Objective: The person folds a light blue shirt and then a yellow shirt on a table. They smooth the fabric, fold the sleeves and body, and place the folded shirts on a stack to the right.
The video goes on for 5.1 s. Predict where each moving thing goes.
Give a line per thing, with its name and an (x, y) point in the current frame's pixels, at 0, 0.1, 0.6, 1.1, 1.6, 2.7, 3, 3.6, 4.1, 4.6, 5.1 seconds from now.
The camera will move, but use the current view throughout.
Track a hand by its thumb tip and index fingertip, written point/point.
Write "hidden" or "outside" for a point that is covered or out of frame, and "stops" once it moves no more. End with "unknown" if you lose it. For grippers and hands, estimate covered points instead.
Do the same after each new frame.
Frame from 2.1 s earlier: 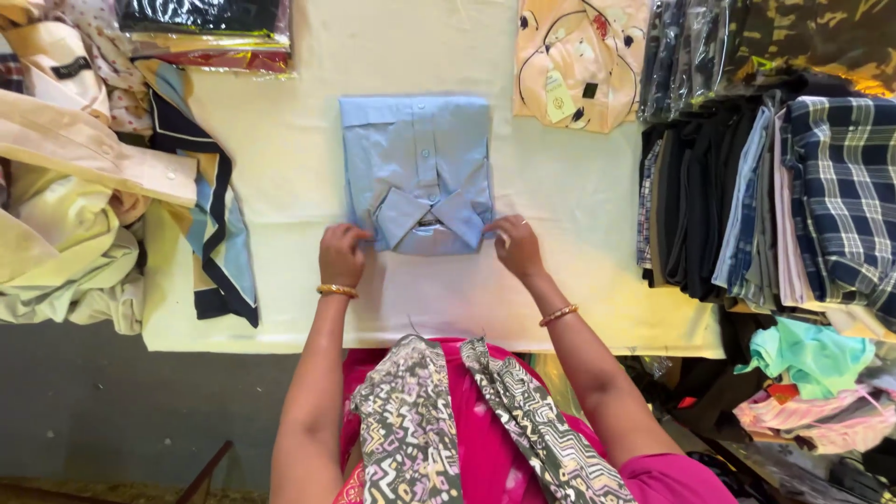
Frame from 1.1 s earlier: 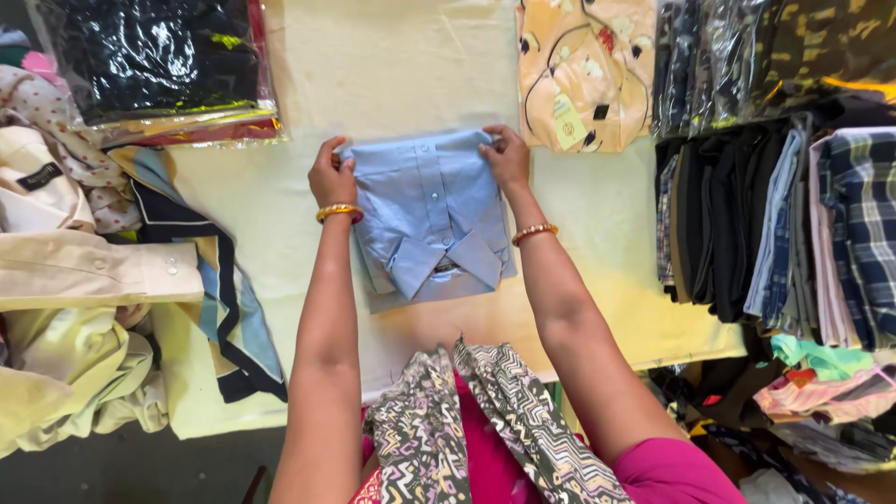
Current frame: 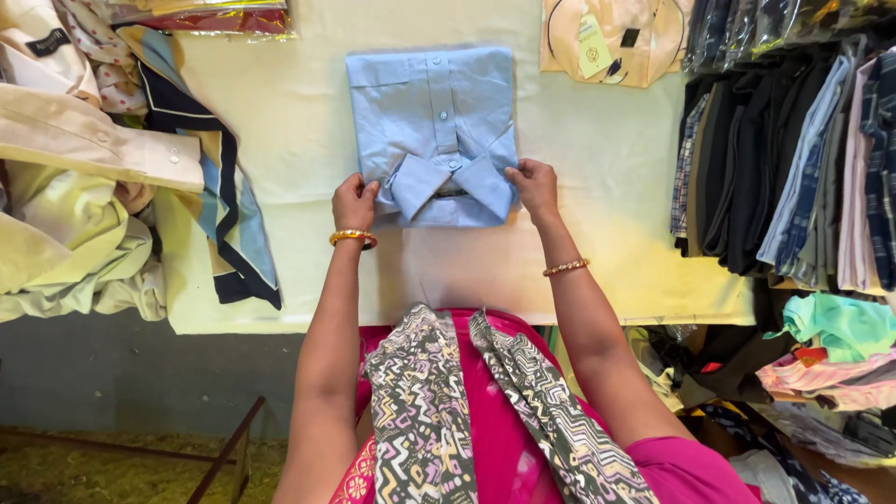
left hand: (377, 182)/(369, 193) (375, 182)/(365, 194) (359, 176)/(369, 190) (376, 206)/(369, 198) (356, 166)/(352, 139) (358, 133)/(357, 129) (372, 162)/(360, 145) (434, 121)/(425, 82) (438, 99)/(424, 57) (380, 103)/(353, 62) (382, 187)/(362, 151)
right hand: (503, 169)/(505, 174) (504, 170)/(505, 167) (510, 169)/(507, 167) (506, 182)/(506, 179) (512, 151)/(509, 128) (518, 126)/(521, 110) (505, 158)/(515, 132) (441, 125)/(441, 81) (448, 103)/(449, 61) (483, 109)/(505, 62) (488, 181)/(510, 141)

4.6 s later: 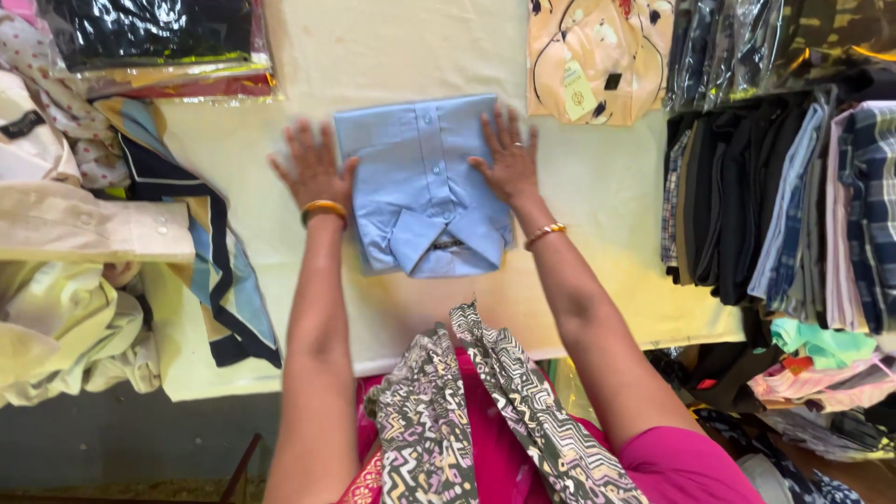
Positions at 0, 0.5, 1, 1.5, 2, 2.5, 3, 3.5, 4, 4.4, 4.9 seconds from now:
light blue shirt: (426, 185) (412, 192) (416, 193) (419, 187) (420, 189) (416, 194) (414, 194) (409, 196) (413, 204) (412, 206) (412, 198)
left hand: (358, 161)/(327, 123) (366, 247)/(343, 214) (368, 258)/(354, 269) (355, 246)/(361, 254) (363, 247)/(363, 256) (356, 258)/(343, 248) (367, 264)/(345, 241) (478, 293)/(495, 260) (475, 260)/(476, 246) (473, 262)/(474, 247) (474, 287)/(489, 259)
right hand: (465, 162)/(484, 114) (474, 232)/(493, 192) (495, 240)/(505, 222) (491, 231)/(493, 226) (498, 227)/(500, 225) (489, 240)/(494, 232) (496, 224)/(498, 228) (491, 252)/(490, 222) (504, 250)/(498, 223) (496, 248)/(494, 234) (505, 251)/(501, 236)

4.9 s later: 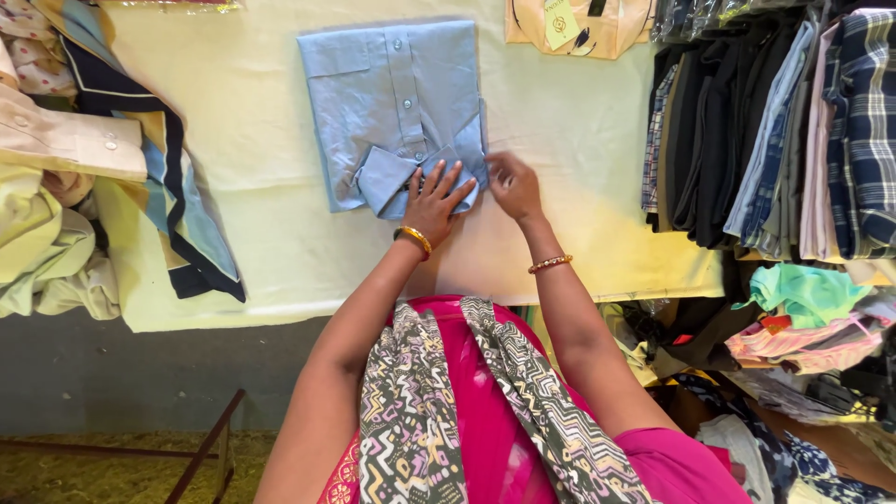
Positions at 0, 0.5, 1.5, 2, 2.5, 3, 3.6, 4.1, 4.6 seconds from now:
left hand: (461, 212)/(475, 180) (444, 216)/(455, 193) (347, 170)/(342, 188) (350, 173)/(338, 185) (376, 169)/(364, 131) (336, 140)/(316, 111) (338, 116)/(326, 131) (339, 117)/(326, 124) (383, 133)/(378, 93)
right hand: (492, 176)/(488, 158) (468, 131)/(476, 97) (378, 177)/(369, 133) (382, 174)/(375, 130) (439, 151)/(453, 110) (478, 115)/(496, 94) (468, 89)/(468, 87) (470, 89)/(471, 86) (472, 103)/(484, 76)

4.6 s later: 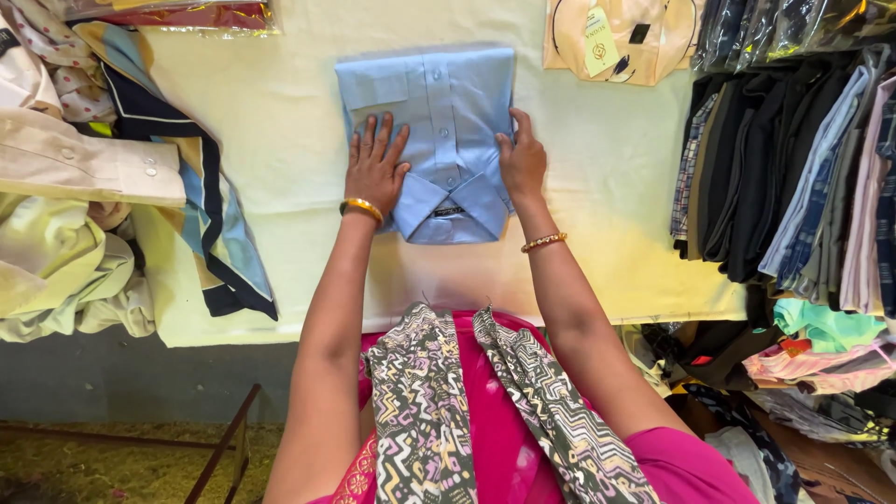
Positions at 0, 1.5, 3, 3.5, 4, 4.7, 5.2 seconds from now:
light blue shirt: (430, 143) (422, 152) outside outside outside outside outside
left hand: (409, 164)/(406, 126) (363, 194)/(337, 166) outside outside (843, 288)/(843, 216) (329, 239)/(308, 204) outside
right hand: (499, 136)/(513, 110) (489, 180)/(511, 144) unknown

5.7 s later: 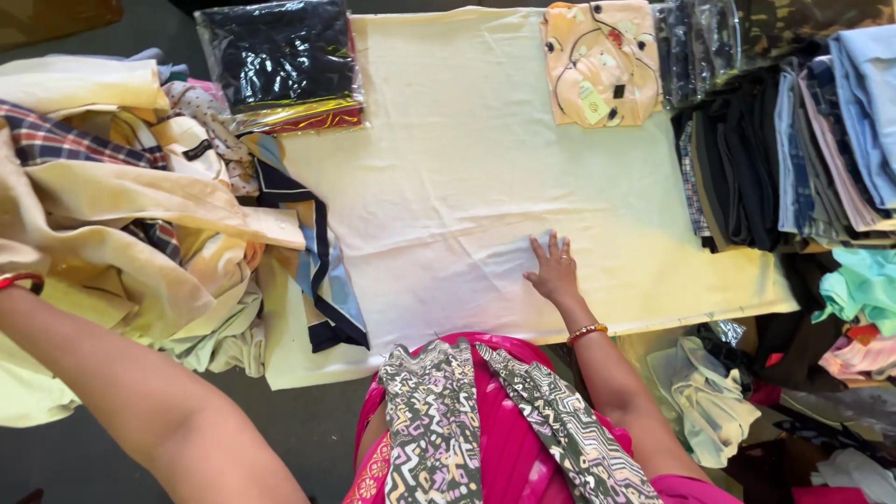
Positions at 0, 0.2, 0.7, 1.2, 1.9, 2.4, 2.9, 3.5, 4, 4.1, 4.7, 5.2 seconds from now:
pale yellow shirt: (91, 224) (119, 199) (486, 222) (480, 231) (491, 231) (557, 238) (623, 151) (481, 167) (491, 176) (496, 182) (491, 198) (499, 208)
left hand: (85, 166)/(31, 162) (264, 149)/(220, 130) (527, 270)/(522, 239) (427, 239)/(401, 201) (507, 188)/(505, 183) (485, 254)/(492, 239) (546, 241)/(546, 224) (381, 255)/(364, 248) (371, 272)/(367, 271) (366, 280)/(361, 275) (350, 236)/(338, 225) (391, 157)/(390, 147)
right hand: (523, 275)/(531, 236) (522, 273)/(529, 237) (582, 260)/(592, 245) (545, 256)/(534, 227) (543, 228)/(551, 221) (762, 179)/(796, 155) (646, 2)/outside (493, 258)/(477, 224) (603, 254)/(595, 243) (609, 249)/(603, 248) (638, 187)/(655, 168) (621, 168)/(667, 126)

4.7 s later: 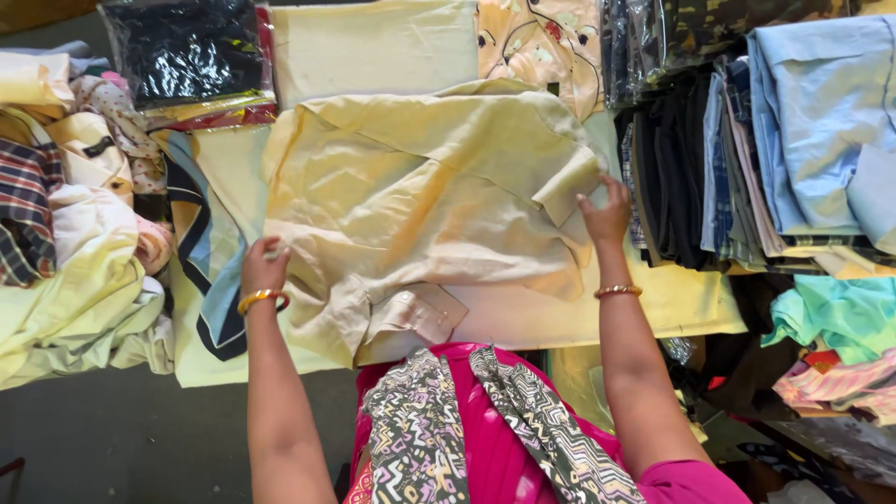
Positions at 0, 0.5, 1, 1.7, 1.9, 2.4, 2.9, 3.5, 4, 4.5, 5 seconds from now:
pale yellow shirt: (427, 210) (438, 196) (413, 156) (381, 64) (397, 123) (389, 128) (379, 92) (385, 125) (385, 125) (385, 125) (412, 119)
left hand: (289, 250)/(277, 238) (333, 168)/(332, 157) (299, 130)/(289, 112) (270, 218)/(246, 197) (269, 262)/(234, 257) (346, 331)/(330, 336) (308, 193)/(310, 187) (382, 268)/(385, 260) (361, 263)/(364, 253) (352, 233)/(354, 224) (306, 221)/(283, 204)
right hand: (582, 196)/(598, 176) (569, 175)/(615, 132) (601, 148)/(615, 130) (563, 192)/(588, 162) (553, 213)/(580, 184) (548, 210)/(568, 181) (514, 255)/(516, 232) (444, 346)/(439, 343) (608, 387)/(603, 383) unknown

